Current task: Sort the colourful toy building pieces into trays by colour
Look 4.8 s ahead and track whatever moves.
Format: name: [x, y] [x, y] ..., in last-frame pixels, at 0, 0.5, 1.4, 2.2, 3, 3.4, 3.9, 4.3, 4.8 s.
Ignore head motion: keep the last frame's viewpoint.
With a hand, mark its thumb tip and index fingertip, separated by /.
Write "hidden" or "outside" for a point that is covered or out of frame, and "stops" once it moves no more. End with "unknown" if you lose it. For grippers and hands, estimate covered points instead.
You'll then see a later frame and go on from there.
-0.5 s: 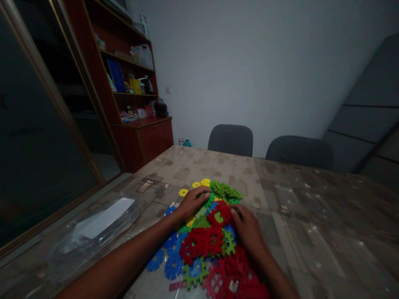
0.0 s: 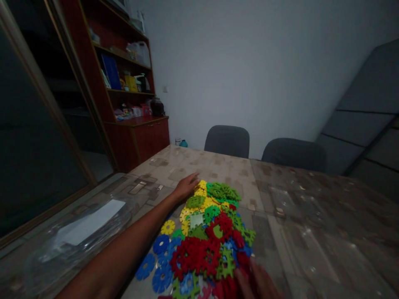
pile of colourful toy building pieces: [203, 237] [207, 240] [206, 249] [213, 248] [212, 230] [210, 226] [213, 237] [216, 240] [219, 237]
left hand: [202, 179]/[202, 175] [221, 193]/[219, 196] [231, 220]/[231, 223] [210, 219]/[212, 210] [201, 218]/[207, 196] [203, 197]/[203, 188] [207, 208]/[209, 196] outside/[199, 252] [217, 192]/[218, 182]

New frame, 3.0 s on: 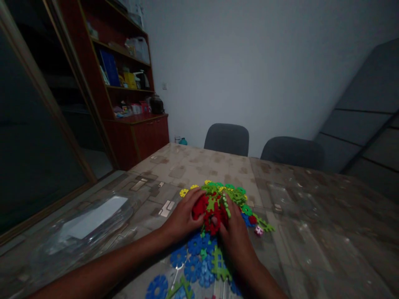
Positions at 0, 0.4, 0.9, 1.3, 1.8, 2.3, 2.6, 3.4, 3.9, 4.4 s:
pile of colourful toy building pieces: [212, 226] [210, 222] [213, 232] [216, 235] [219, 232] [219, 233] [219, 236] [218, 237] [222, 233] [223, 238]
left hand: [201, 214]/[207, 193] [204, 194]/[204, 185] [208, 204]/[210, 193] outside/[199, 246] [217, 190]/[218, 179] [228, 189]/[229, 185] [246, 198]/[247, 193] [199, 201]/[201, 195] [203, 235]/[214, 229] [200, 235]/[214, 231]
right hand: [219, 216]/[222, 193] [226, 192]/[230, 187] [234, 218]/[232, 207] unknown

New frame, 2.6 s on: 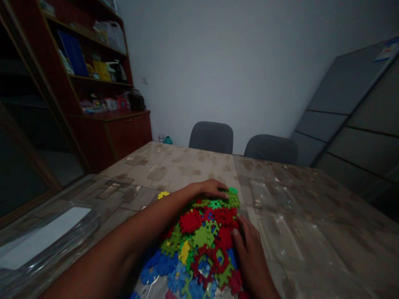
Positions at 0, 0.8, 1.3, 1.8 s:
left hand: [228, 196]/[230, 191] [179, 204]/[182, 197] [182, 241]/[194, 233] [179, 241]/[193, 236]
right hand: [236, 229]/[236, 218] [226, 271]/[225, 240] [232, 276]/[216, 262] [234, 256]/[230, 239]

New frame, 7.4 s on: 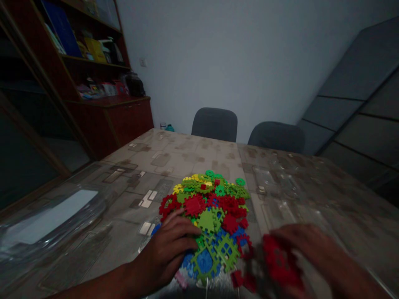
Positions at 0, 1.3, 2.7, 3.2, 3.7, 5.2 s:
left hand: [187, 247]/[198, 251] [186, 244]/[197, 249] [178, 232]/[193, 233] [186, 221]/[191, 201] [186, 234]/[197, 221] [190, 277]/[205, 258]

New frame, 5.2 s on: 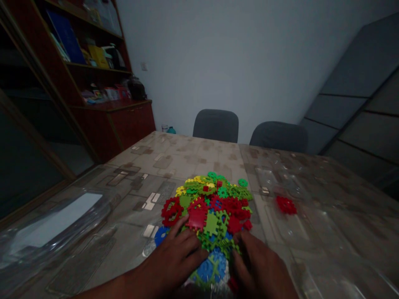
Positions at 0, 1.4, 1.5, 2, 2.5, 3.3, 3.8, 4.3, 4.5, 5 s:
green lattice toy piece: [226, 245] [211, 257] [212, 257] [216, 260] [213, 258] [212, 258] [211, 262] [210, 266] [212, 270] [255, 238]
left hand: [195, 280]/[209, 260] [198, 265]/[200, 256] [197, 265]/[200, 256] [197, 264]/[203, 253] [200, 264]/[200, 256] [201, 270]/[200, 254] [198, 271]/[204, 260] [201, 275]/[203, 269] [201, 285]/[206, 272] [194, 261]/[210, 263]
right hand: [235, 253]/[231, 253] [224, 253]/[218, 235] [225, 254]/[218, 239] [229, 225]/[221, 228] [207, 279]/[208, 242] [209, 289]/[206, 242] [214, 286]/[206, 247] [207, 285]/[206, 248] [211, 267]/[207, 250] [258, 261]/[241, 217]

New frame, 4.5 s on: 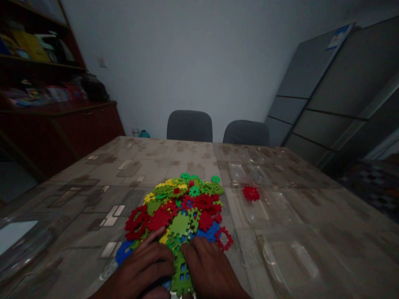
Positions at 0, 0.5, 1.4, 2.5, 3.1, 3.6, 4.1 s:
green lattice toy piece: [181, 272] [209, 230] [238, 162] [232, 177] stops
left hand: [167, 291]/[173, 277] [159, 268]/[174, 266] [157, 264]/[173, 259] [151, 254]/[167, 249] [156, 239]/[163, 215] [172, 279]/[174, 255] [163, 279]/[161, 260]
right hand: [185, 269]/[180, 254] [223, 250]/[207, 213] [238, 168]/[237, 164] [232, 168]/[232, 165] [213, 275]/[199, 260] [198, 261]/[194, 258] [198, 278]/[195, 262]

